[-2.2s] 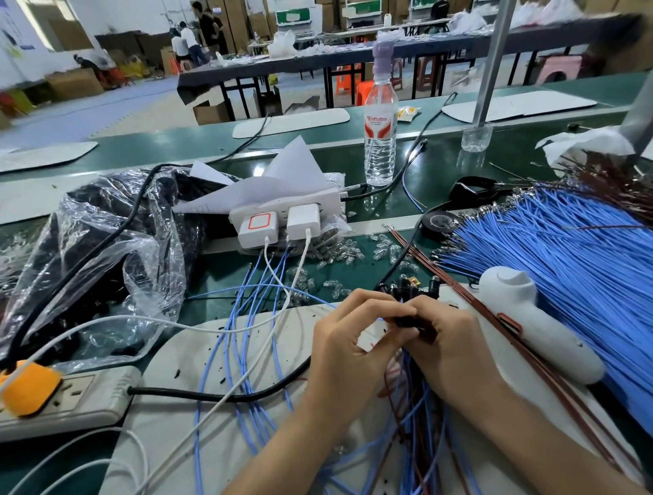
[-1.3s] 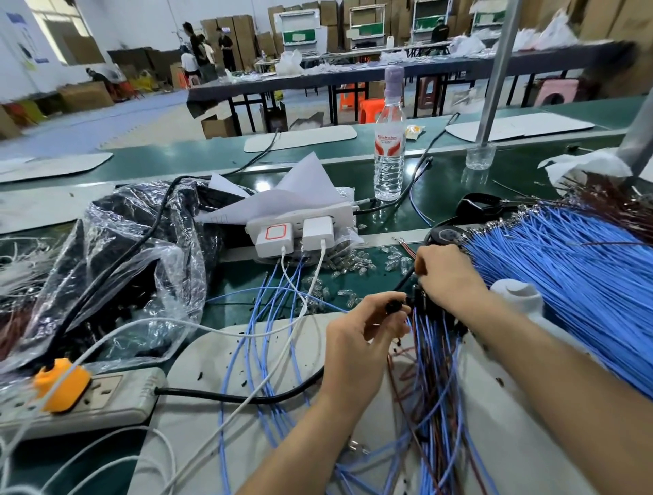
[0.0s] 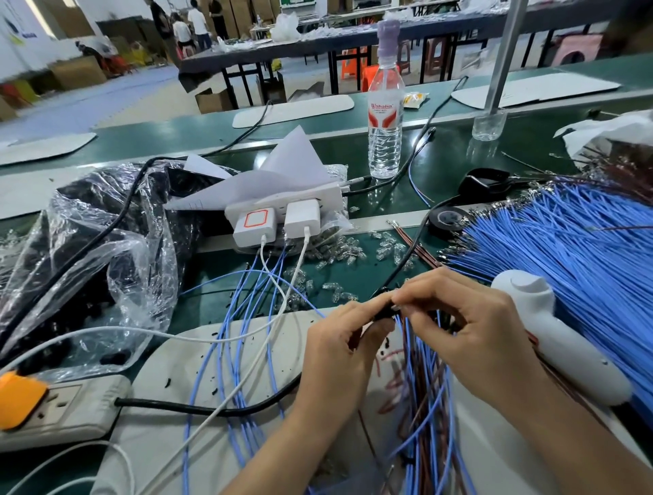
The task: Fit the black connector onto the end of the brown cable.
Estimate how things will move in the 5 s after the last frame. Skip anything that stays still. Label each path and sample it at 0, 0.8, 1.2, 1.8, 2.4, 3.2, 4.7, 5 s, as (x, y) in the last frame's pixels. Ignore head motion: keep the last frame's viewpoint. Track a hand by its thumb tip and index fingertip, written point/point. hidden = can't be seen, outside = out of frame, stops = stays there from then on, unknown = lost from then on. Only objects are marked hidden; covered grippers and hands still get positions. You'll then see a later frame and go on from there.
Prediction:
black socket connector: (387, 311) (397, 316) (401, 325) (398, 319) (389, 315) (398, 326) stops
blue cable: (296, 291) (287, 299) (288, 298) (288, 294) (291, 285) (283, 298) stops
brown cable: (364, 429) (370, 427) (372, 434) (368, 439) (365, 438) (356, 442) stops
small clear bulb: (397, 307) (407, 307) (408, 316) (420, 290) (403, 313) (409, 320) (403, 322) hidden
left hand: (390, 320)/(400, 287) (406, 330)/(401, 322) (413, 334)/(408, 332) (403, 327)/(406, 310) (397, 323)/(401, 306) (408, 337)/(408, 324) (410, 340)/(409, 341) (405, 338)/(403, 336)
right hand: (404, 303)/(394, 299) (414, 309)/(398, 302) (405, 316)/(398, 310) (432, 286)/(424, 285) (403, 311)/(408, 306) (405, 320)/(411, 322) (405, 327)/(409, 332) (399, 323)/(399, 331)

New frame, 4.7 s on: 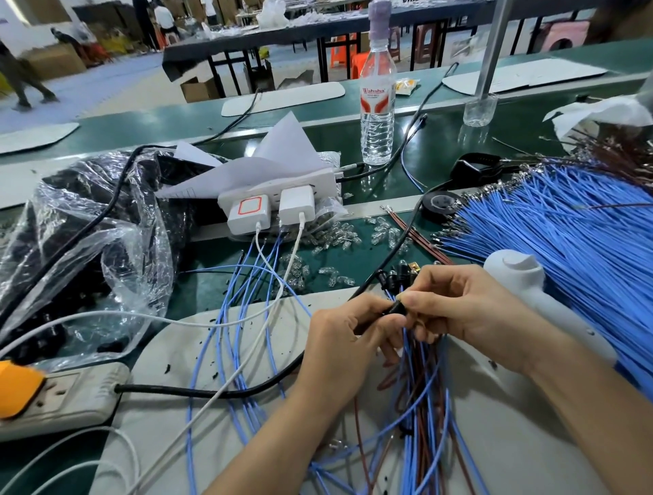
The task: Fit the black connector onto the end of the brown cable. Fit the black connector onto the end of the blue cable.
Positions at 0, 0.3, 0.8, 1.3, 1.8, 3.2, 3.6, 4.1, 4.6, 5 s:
black socket connector: (396, 308) (395, 308) (396, 294) (501, 213) (419, 273) hidden hidden hidden hidden hidden
blue cable: (286, 286) (284, 283) (289, 283) (406, 280) (364, 389) hidden hidden hidden hidden hidden
brown cable: (357, 418) (358, 416) (355, 419) (378, 306) (348, 404) hidden hidden hidden hidden hidden
black socket connector: hidden hidden hidden hidden hidden hidden hidden (395, 240) (367, 313) (365, 306)
blue cable: hidden hidden hidden hidden hidden (210, 322) (266, 299) (427, 232) (492, 240) (492, 261)
left hand: (408, 318)/(406, 318) (403, 315)/(401, 315) (397, 297)/(405, 281) (388, 300)/(397, 274) (188, 365)/(178, 379) (218, 278)/(206, 288) (154, 347)/(121, 350) (416, 239)/(395, 257) (402, 297)/(388, 320) (369, 298)/(385, 305)
right hand: (402, 305)/(406, 310) (397, 302)/(397, 310) (394, 278)/(363, 297) (517, 197)/(480, 204) (415, 271)/(414, 266) (399, 288)/(399, 268) (397, 282)/(397, 268) (356, 331)/(362, 330) (468, 229)/(452, 242) (395, 276)/(378, 282)

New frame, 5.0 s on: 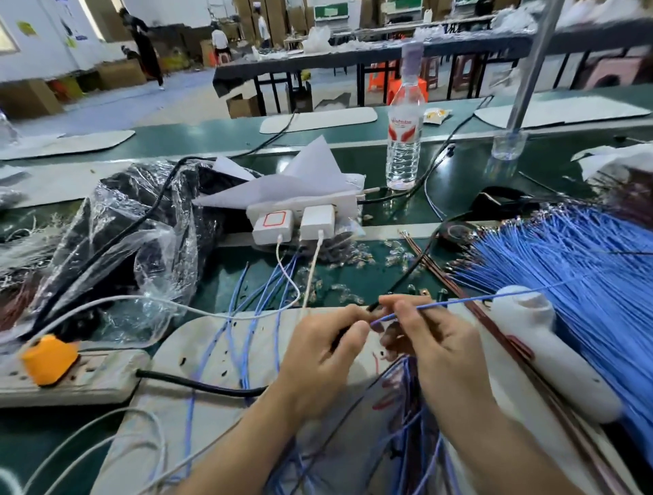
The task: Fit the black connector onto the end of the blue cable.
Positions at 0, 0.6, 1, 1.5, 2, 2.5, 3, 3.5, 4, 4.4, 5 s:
black socket connector: (365, 326) (363, 315) (364, 316) (366, 317) (376, 321) (380, 322) (458, 269) (399, 309) (380, 318) stops
blue cable: (490, 296) (490, 285) (501, 283) (501, 286) (509, 300) (491, 319) (382, 259) (300, 292) (290, 288) (296, 289) (301, 293)
left hand: (368, 319)/(384, 327) (363, 321)/(374, 310) (366, 318)/(380, 315) (357, 319)/(378, 303) (371, 325)/(381, 308) (378, 324)/(366, 320) (255, 280)/(267, 276) (370, 313)/(376, 288) (376, 320)/(372, 310) (364, 325)/(372, 318) (366, 327)/(377, 317)
right hand: (395, 300)/(379, 304) (450, 279)/(415, 293) (455, 281)/(421, 294) (447, 283)/(412, 292) (427, 287)/(397, 299) (359, 323)/(359, 293) (467, 269)/(471, 260) (392, 309)/(395, 299) (373, 326)/(381, 313) (370, 333)/(376, 317) (375, 330)/(374, 314)

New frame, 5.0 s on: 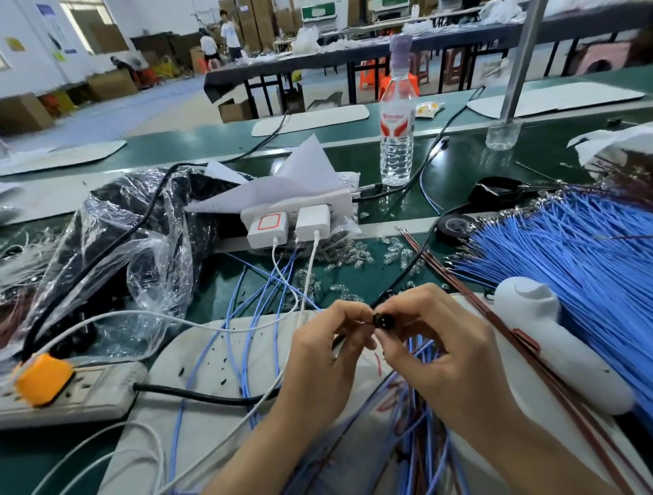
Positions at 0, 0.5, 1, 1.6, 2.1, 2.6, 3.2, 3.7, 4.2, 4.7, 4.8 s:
black socket connector: (384, 322) (374, 318) (354, 317) (352, 316) (353, 319) (331, 303) (371, 326) (382, 334) (385, 337) (359, 307) (355, 303)
blue cable: (301, 296) (303, 303) (302, 307) (298, 305) (296, 308) (287, 298) (305, 304) (308, 307) (307, 313) (290, 301) (287, 301)
brown cable: hidden hidden hidden hidden (482, 314) (395, 332) (470, 213) (504, 212) (486, 224) (412, 225) (405, 223)
left hand: (369, 327)/(379, 317) (382, 335)/(381, 292) (367, 319)/(381, 303) (369, 321)/(380, 302) (369, 321)/(376, 301) (349, 303)/(364, 291) (379, 331)/(367, 323) (391, 340)/(389, 325) (392, 342)/(390, 326) (371, 320)/(361, 307) (366, 318)/(357, 304)
right hand: (379, 330)/(376, 314) (375, 326)/(368, 306) (466, 308)/(472, 316) (471, 299)/(480, 314) (478, 288)/(484, 295) (372, 324)/(370, 313) (478, 248)/(466, 256) (450, 276)/(444, 280) (412, 296)/(416, 303) (364, 337)/(371, 317) (364, 339)/(371, 319)

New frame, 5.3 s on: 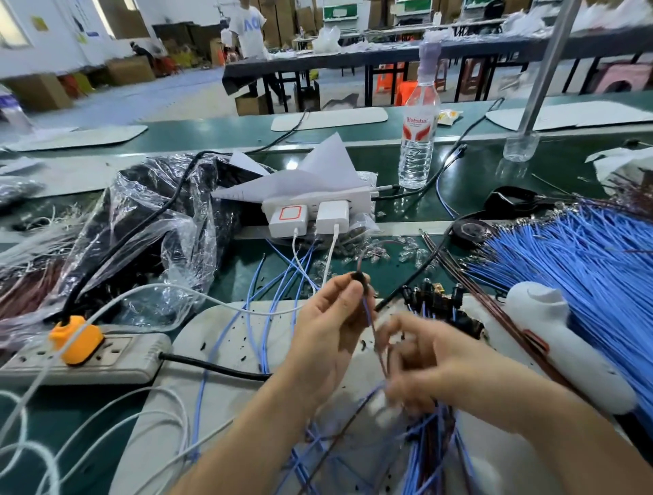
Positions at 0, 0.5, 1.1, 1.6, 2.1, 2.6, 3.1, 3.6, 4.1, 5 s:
black socket connector: (358, 280) (379, 297) (383, 294) (400, 308) (412, 319) (415, 323) (404, 316) (383, 298) (385, 302) (390, 308)
blue cable: (311, 283) (316, 287) (313, 283) (322, 284) (328, 281) (327, 282) (322, 287) (310, 285) (313, 286) (324, 284)
brown cable: (371, 327) (389, 332) (398, 373) (398, 390) (406, 396) (404, 394) (406, 395) (414, 398) (411, 397) (394, 384)
small clear bulb: hidden hidden hidden hidden hidden hidden hidden hidden (404, 240) (402, 301)
left hand: (360, 288)/(369, 281) (380, 305)/(396, 289) (387, 300)/(393, 283) (402, 309)/(404, 290) (410, 320)/(416, 299) (407, 327)/(416, 307) (411, 317)/(410, 303) (387, 308)/(388, 288) (390, 311)/(394, 292) (395, 317)/(403, 302)
right hand: (379, 402)/(376, 359) (389, 332)/(386, 349) (385, 332)/(387, 328) (391, 326)/(401, 335) (408, 330)/(397, 323) (403, 333)/(405, 329) (394, 335)/(391, 329) (413, 254)/(413, 246) (409, 238)/(404, 236) (404, 307)/(404, 293)

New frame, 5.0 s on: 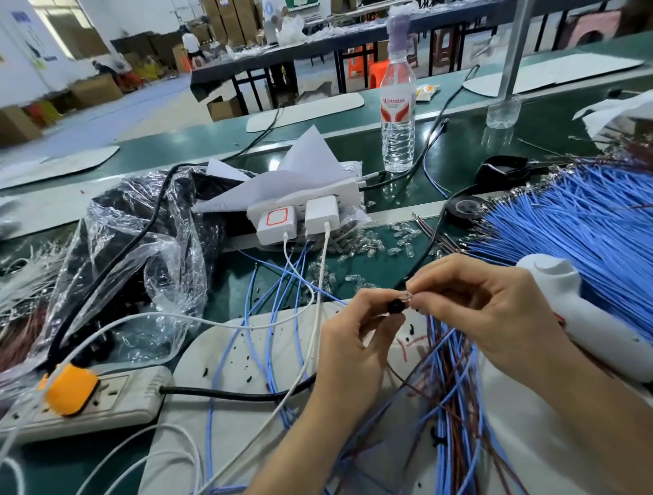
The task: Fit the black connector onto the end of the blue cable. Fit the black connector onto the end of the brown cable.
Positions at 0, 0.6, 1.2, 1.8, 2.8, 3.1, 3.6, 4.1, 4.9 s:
black socket connector: (395, 305) (402, 309) (406, 318) (404, 314) (525, 229) (547, 214) (451, 277) hidden hidden
blue cable: (321, 291) (319, 300) (318, 305) (316, 301) (420, 283) (422, 312) (391, 382) hidden hidden
brown cable: (410, 386) (398, 434) (398, 441) (398, 442) (405, 288) (404, 324) hidden hidden hidden
small clear bulb: (406, 298) (413, 302) (413, 311) (404, 307) hidden hidden hidden hidden hidden
blue cable: (227, 347) (227, 347) (227, 347) (227, 347) (227, 347) (227, 347) (227, 347) (229, 331) (453, 288)
left hand: (401, 314)/(407, 297) (415, 318)/(415, 306) (417, 327)/(417, 315) (418, 320)/(418, 318) (386, 307)/(402, 278) (404, 353)/(420, 316) (285, 344)/(290, 333) (235, 290)/(246, 267) (392, 290)/(401, 269)
right hand: (409, 303)/(407, 289) (421, 307)/(413, 298) (417, 311)/(412, 307) (407, 314)/(402, 310) (550, 216)/(564, 213) (539, 211)/(573, 199) (452, 283)/(444, 280) (456, 283)/(441, 275) (419, 287)/(400, 307)

